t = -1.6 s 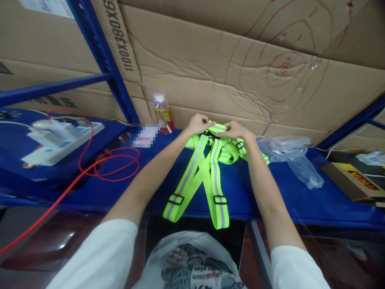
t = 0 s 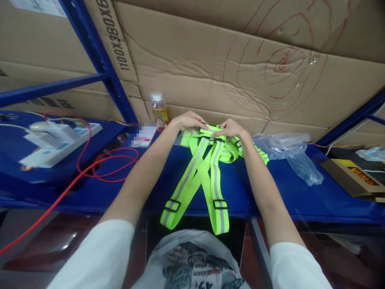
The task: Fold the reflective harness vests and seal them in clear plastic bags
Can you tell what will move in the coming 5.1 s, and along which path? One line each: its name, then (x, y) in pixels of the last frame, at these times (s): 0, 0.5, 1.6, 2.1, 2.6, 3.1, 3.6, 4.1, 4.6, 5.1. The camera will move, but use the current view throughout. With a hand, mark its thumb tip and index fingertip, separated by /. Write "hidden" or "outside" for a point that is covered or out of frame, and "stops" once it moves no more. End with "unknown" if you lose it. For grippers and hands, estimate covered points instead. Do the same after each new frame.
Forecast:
neon green reflective harness vest: (203, 163) (204, 155) (204, 150) (204, 152) (203, 153) (203, 156) (202, 160) (201, 160) (200, 165) (200, 166)
left hand: (210, 131)/(207, 127) (206, 126)/(208, 117) (203, 131)/(207, 125) (202, 139)/(204, 134) (202, 140)/(204, 133) (195, 148)/(199, 142) (190, 158)/(197, 155) (192, 158)/(199, 144) (191, 165)/(194, 159) (193, 162)/(192, 154)
right hand: (211, 139)/(227, 130) (214, 132)/(223, 124) (217, 135)/(218, 130) (217, 140)/(215, 131) (217, 144)/(212, 135) (216, 150)/(212, 145) (211, 157)/(208, 147) (207, 162)/(210, 149) (208, 167)/(206, 157) (206, 174)/(204, 165)

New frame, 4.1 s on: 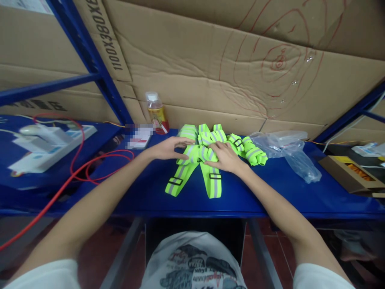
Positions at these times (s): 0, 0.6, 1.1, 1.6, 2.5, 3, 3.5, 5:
neon green reflective harness vest: (199, 161) (198, 166) (199, 166) (199, 165) (199, 168) (201, 166) (209, 167) (205, 169)
left hand: (189, 159)/(196, 144) (189, 166)/(192, 160) (191, 163)/(189, 154) (192, 169)/(193, 156) (194, 173)/(200, 156) (197, 169)/(201, 156) (205, 167)/(213, 160) (205, 175)/(213, 170)
right hand: (205, 162)/(208, 149) (206, 167)/(204, 158) (204, 174)/(202, 165) (205, 177)/(205, 155) (208, 176)/(202, 158) (189, 204)/(191, 180) (196, 190)/(194, 182) (200, 187)/(195, 189)

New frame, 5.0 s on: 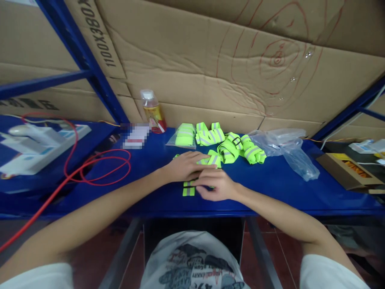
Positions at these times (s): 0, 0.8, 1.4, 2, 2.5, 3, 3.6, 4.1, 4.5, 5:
neon green reflective harness vest: (203, 168) (199, 168) (201, 168) (204, 174) (198, 177) (198, 175) (199, 175) (202, 173) stops
left hand: (204, 174)/(211, 169) (189, 166)/(186, 158) (186, 166)/(182, 163) (184, 177)/(192, 174) (192, 187)/(194, 165) (193, 186)/(194, 168) (197, 185)/(205, 161) (200, 177)/(206, 158) (203, 177)/(207, 158) (205, 180)/(210, 157)
right hand: (198, 187)/(193, 189) (211, 176)/(209, 159) (208, 182)/(208, 158) (211, 189)/(203, 161) (207, 187)/(206, 168) (203, 186)/(201, 164) (197, 194)/(196, 156) (211, 158)/(207, 152) (211, 157)/(208, 154) (208, 163)/(208, 153)

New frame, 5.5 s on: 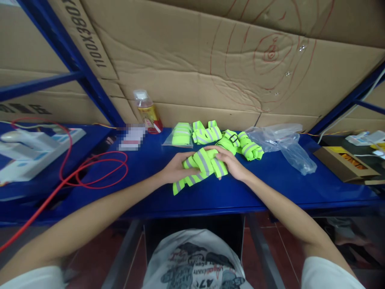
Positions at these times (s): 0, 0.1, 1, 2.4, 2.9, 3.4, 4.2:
neon green reflective harness vest: (201, 165) (200, 164) (202, 166) (198, 162) (193, 157) (176, 139) (186, 165)
clear plastic bag: (262, 138) (262, 138) (262, 138) (259, 136) (256, 122) (209, 154) (219, 144)
left hand: (202, 172)/(204, 159) (202, 171)/(204, 159) (200, 175)/(203, 154) (201, 167)/(192, 162) (198, 161)/(189, 157) (180, 135)/(178, 141) (190, 166)/(190, 164)
right hand: (212, 155)/(203, 148) (208, 171)/(201, 149) (202, 181)/(202, 160) (252, 129)/(257, 131) (261, 123)/(257, 124) (215, 162)/(213, 159) (206, 157)/(209, 157)

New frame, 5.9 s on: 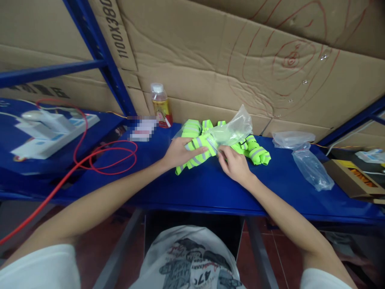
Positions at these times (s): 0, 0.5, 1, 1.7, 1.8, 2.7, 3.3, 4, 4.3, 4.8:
neon green reflective harness vest: (198, 151) (203, 149) (203, 152) (210, 161) (209, 163) (209, 164) (208, 162) (208, 158) (212, 151) (211, 163)
clear plastic bag: (232, 131) (243, 138) (234, 144) (235, 160) (233, 163) (231, 164) (231, 163) (228, 161) (219, 158) (212, 167)
left hand: (208, 150)/(203, 149) (210, 150)/(199, 151) (207, 158)/(199, 149) (208, 163)/(207, 156) (207, 164)/(205, 157) (201, 166)/(209, 165) (199, 164)/(206, 158) (204, 165)/(209, 149) (205, 158)/(203, 140) (208, 150)/(208, 149)
right hand: (220, 154)/(218, 151) (220, 160)/(212, 156) (219, 156)/(219, 140) (211, 165)/(211, 148) (209, 168)/(209, 150) (209, 168)/(207, 154) (208, 168)/(209, 152) (208, 164)/(209, 149) (204, 163)/(212, 144) (201, 159)/(205, 143)

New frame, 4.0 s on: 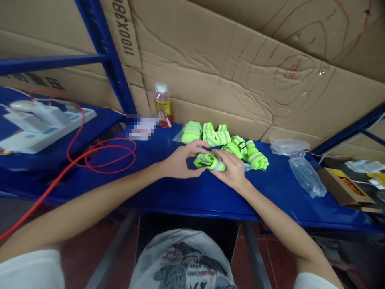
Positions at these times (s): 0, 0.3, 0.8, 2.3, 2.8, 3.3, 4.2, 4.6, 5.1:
neon green reflective harness vest: (209, 161) (215, 155) (213, 166) (214, 153) (212, 145) stops
clear plastic bag: (229, 165) (221, 162) (213, 170) (213, 151) (213, 143) stops
left hand: (206, 168)/(211, 152) (208, 161)/(208, 143) (211, 154)/(211, 153) (217, 129)/(208, 126) (212, 129)/(205, 127) (206, 131)/(204, 129) (208, 137)/(213, 126) (206, 136)/(210, 124) (209, 138)/(215, 125)
right hand: (209, 167)/(211, 153) (206, 166)/(214, 147) (204, 163)/(208, 146) (222, 139)/(226, 141) (223, 137)/(219, 134) (223, 143)/(220, 139) (224, 140)/(219, 132) (226, 140)/(219, 127) (221, 139)/(216, 129)

